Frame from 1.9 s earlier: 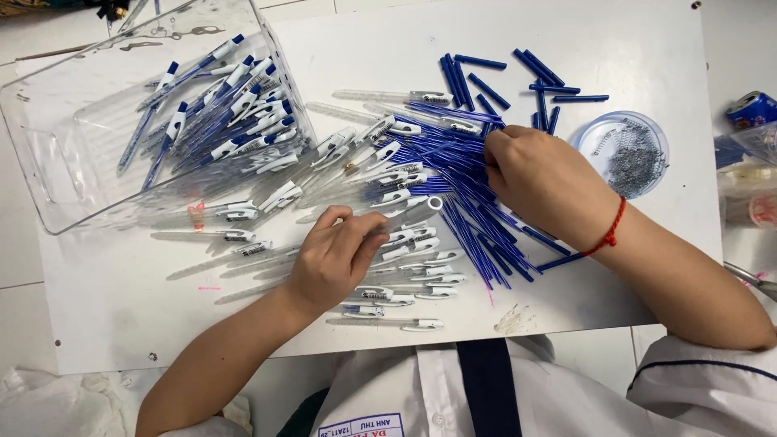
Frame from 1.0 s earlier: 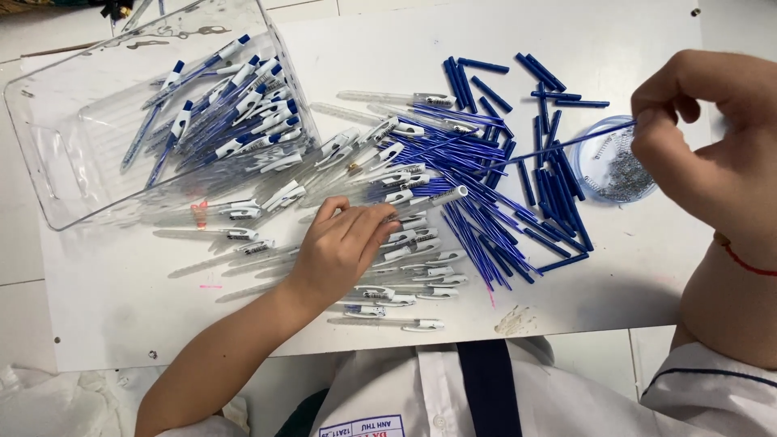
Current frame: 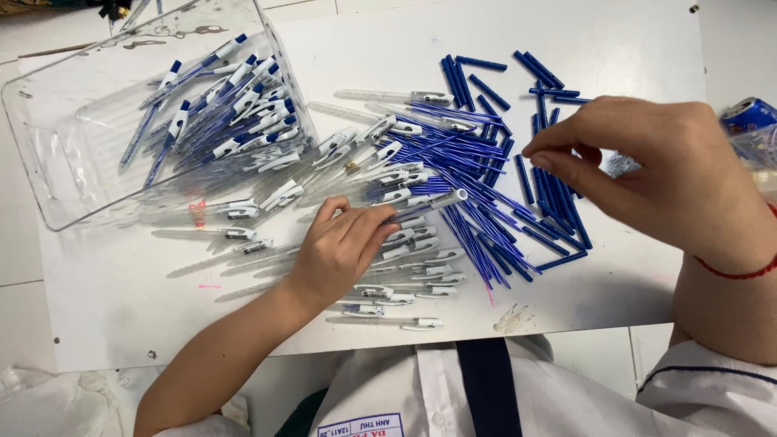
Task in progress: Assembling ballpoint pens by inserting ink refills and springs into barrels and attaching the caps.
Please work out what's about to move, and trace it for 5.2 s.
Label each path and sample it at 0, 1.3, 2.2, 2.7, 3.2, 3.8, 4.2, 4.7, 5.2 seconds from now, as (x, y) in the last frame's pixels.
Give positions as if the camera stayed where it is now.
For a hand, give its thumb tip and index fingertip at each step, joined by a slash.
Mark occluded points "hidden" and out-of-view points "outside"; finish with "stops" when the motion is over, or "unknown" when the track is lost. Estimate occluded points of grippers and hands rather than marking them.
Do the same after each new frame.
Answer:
clear pen barrel with white clip: (410, 211) (408, 213) (416, 222) (423, 256) (422, 247) hidden hidden hidden hidden
short blue pen plunger: hidden (484, 185) (483, 195) (482, 240) (481, 224) hidden hidden hidden hidden
clear pen barrel with white clip: hidden hidden hidden hidden hidden hidden hidden (352, 186) (372, 215)
left hand: (398, 226)/(394, 213) (390, 223)/(394, 215) (391, 240)/(400, 226) (398, 265)/(413, 258) (399, 260)/(413, 248) (176, 139)/(196, 132) (366, 199)/(359, 175) (369, 196)/(363, 187) (384, 225)/(380, 213)
right hand: (539, 161)/(536, 156) (504, 193)/(484, 173) (513, 197)/(509, 189) (492, 263)/(491, 243) (489, 244)/(487, 226) (484, 199)/(466, 170) (507, 159)/(498, 140) (597, 154)/(622, 153) (608, 140)/(621, 157)

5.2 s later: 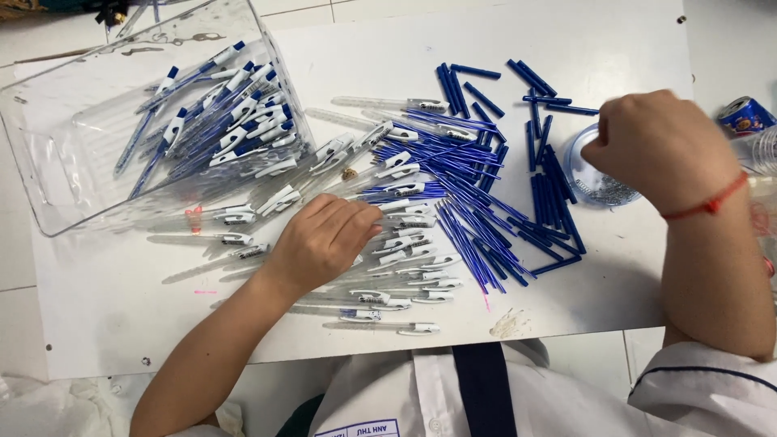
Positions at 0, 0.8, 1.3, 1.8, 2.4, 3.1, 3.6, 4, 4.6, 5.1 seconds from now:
clear pen barrel with white clip: (370, 218) (380, 227) (386, 252) (396, 263) (388, 246) (381, 228) (382, 228) (382, 231) (382, 236) (382, 241)
small metal spring: hidden (440, 235) (426, 257) hidden hidden hidden hidden hidden hidden hidden
thin blue ink refill: hidden hidden hidden hidden hidden hidden (465, 219) (484, 218) (477, 245) (414, 246)
left hand: (382, 228)/(378, 216) (385, 233)/(381, 226) (386, 259)/(388, 245) (390, 270)/(390, 259) (384, 253)/(382, 241) (387, 235)/(385, 222) (387, 233)/(385, 223) (386, 232)/(381, 228) (381, 237)/(382, 230) (394, 253)/(390, 245)
right hand: (602, 146)/(615, 162) (454, 252)/(447, 233) (426, 277)/(428, 249) (423, 276)/(404, 289) (449, 227)/(438, 223) (471, 237)/(478, 232) (477, 235)/(483, 228) (483, 221)/(493, 233) (505, 252)/(518, 268) (427, 249)/(404, 229)

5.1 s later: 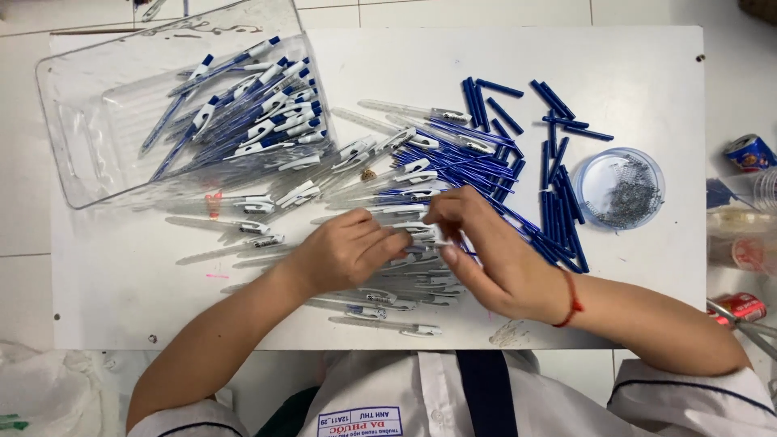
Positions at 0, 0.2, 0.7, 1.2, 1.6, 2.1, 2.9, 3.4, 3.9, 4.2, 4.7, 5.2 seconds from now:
clear pen barrel with white clip: (398, 238) (406, 245) (360, 181) (389, 219) (399, 220) (398, 226) (399, 229) (399, 232) (380, 199) hidden hidden hidden
thin blue ink refill: (435, 244) (408, 225) (357, 187) hidden hidden hidden hidden hidden hidden hidden hidden hidden
short blue pen plunger: hidden hidden hidden (496, 213) (473, 218) (474, 223) (461, 229) (460, 230) hidden hidden hidden hidden
left hand: (409, 250)/(406, 242) (411, 248)/(427, 235) (341, 192)/(361, 179) (397, 225)/(409, 207) (402, 233)/(406, 217) (403, 237)/(407, 219) (404, 238)/(403, 227) (403, 240)/(402, 232) (379, 207)/(378, 198) (245, 112)/(248, 110) (346, 163)/(336, 156) (356, 175)/(352, 167)
right hand: (449, 248)/(426, 227) (462, 226)/(440, 195) (503, 275)/(513, 270) (503, 230)/(503, 226) (483, 235)/(471, 215) (461, 239)/(463, 212) (467, 241)/(470, 239) (464, 241)/(472, 243) (468, 227)/(456, 203) (477, 213)/(463, 183) (522, 179)/(518, 155) (608, 184)/(628, 179)

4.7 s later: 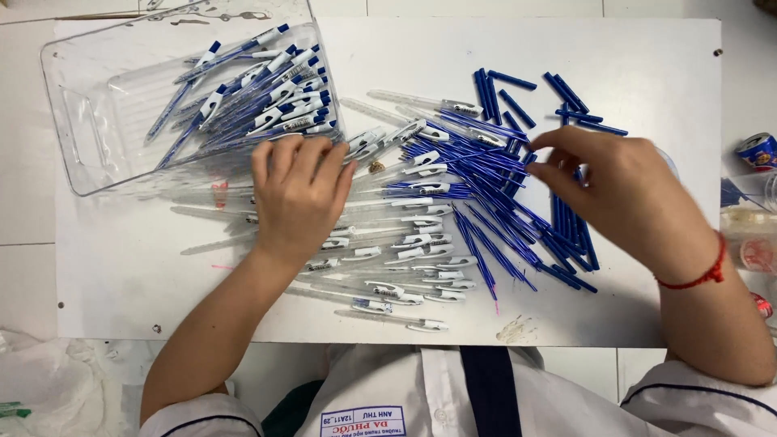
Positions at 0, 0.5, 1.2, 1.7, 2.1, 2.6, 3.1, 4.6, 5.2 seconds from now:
clear pen barrel with white clip: hidden (350, 172) (388, 214) (393, 220) (396, 227) (395, 231) (397, 229) (395, 220) (395, 221)
small metal spring: hidden hidden hidden (607, 151) (446, 222) (442, 224) hidden hidden hidden
thin blue ink refill: hidden hidden hidden hidden hidden hidden hidden (470, 227) (395, 221)
left hand: (353, 156)/(344, 148) (364, 168)/(360, 159) (394, 210)/(399, 218) (398, 216)/(403, 221) (407, 227)/(406, 224) (407, 241)/(398, 226) (407, 238)/(402, 223) (408, 223)/(410, 214) (401, 230)/(407, 213)
right hand: (533, 175)/(529, 151) (619, 182)/(639, 178) (631, 173)/(639, 181) (616, 158)/(612, 161) (460, 216)/(451, 216) (463, 230)/(451, 222) (443, 229)/(435, 211) (508, 234)/(526, 244) (505, 197)/(497, 168)

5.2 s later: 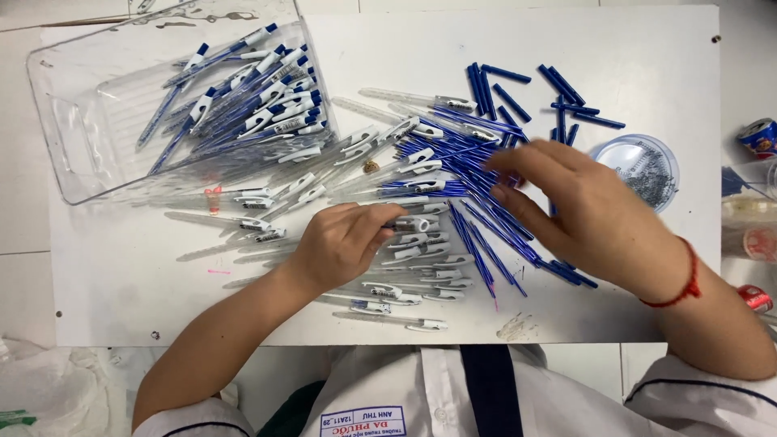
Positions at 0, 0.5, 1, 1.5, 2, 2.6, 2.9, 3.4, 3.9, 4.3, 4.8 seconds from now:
clear pen barrel with white clip: (388, 225) (391, 219) (391, 220) (391, 223) (392, 225) (398, 242) (401, 226) (274, 123) hidden hidden hidden
short blue pen plunger: hidden hidden (504, 208) (468, 226) (454, 227) (454, 242) (457, 225) hidden hidden hidden hidden
clear pen barrel with white clip: hidden hidden hidden hidden hidden hidden hidden hidden (366, 178) (391, 179) (403, 201)
left hand: (395, 233)/(400, 216) (394, 225)/(403, 213) (407, 231)/(403, 216) (410, 234)/(403, 220) (409, 237)/(401, 221) (416, 247)/(416, 233) (410, 229)/(410, 216) (262, 112)/(267, 108) (369, 179)/(370, 170) (375, 189)/(374, 176) (391, 203)/(391, 194)
right hand: (498, 197)/(490, 168) (525, 234)/(533, 235) (517, 221)/(526, 226) (488, 240)/(473, 228) (472, 242)/(444, 210) (462, 248)/(453, 238) (459, 244)/(450, 210) (478, 219)/(467, 167) (627, 166)/(630, 171) (604, 175)/(636, 166) (650, 161)/(644, 175)

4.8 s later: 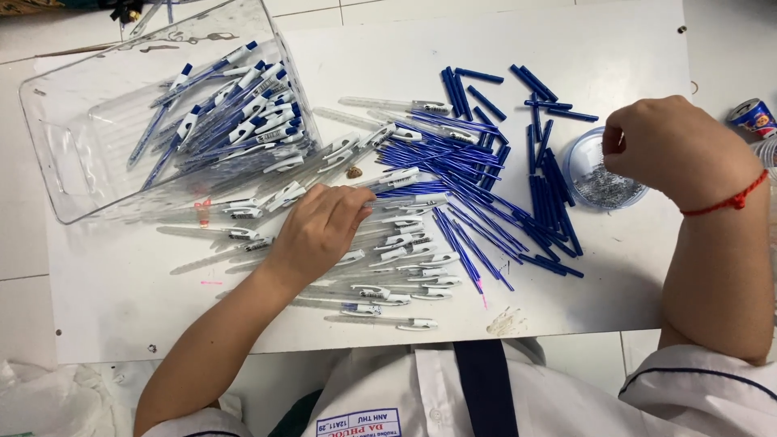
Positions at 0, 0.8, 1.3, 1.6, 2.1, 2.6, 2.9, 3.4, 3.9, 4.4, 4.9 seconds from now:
clear pen barrel with white clip: (382, 206) (391, 206) (396, 214) (395, 211) (398, 211) (395, 210) (391, 205) (388, 203) (383, 188) stops
small metal spring: hidden (529, 176) (454, 202) (460, 198) (452, 204) (453, 208) hidden hidden hidden hidden hidden
left hand: (371, 209)/(371, 200) (375, 211)/(375, 203) (375, 218)/(375, 209) (373, 217)/(373, 208) (378, 219)/(376, 208) (376, 216)/(373, 207) (374, 215)/(371, 205) (370, 214)/(368, 197) (363, 195)/(364, 186) stops
right hand: (625, 153)/(621, 168) (547, 180)/(540, 174) (476, 208)/(466, 192) (484, 198)/(478, 189) (471, 211)/(464, 199) (474, 218)/(466, 204) (472, 220)/(454, 185) (498, 211)/(497, 210) (543, 184)/(543, 191) (553, 187)/(555, 192) (549, 194)/(548, 191)

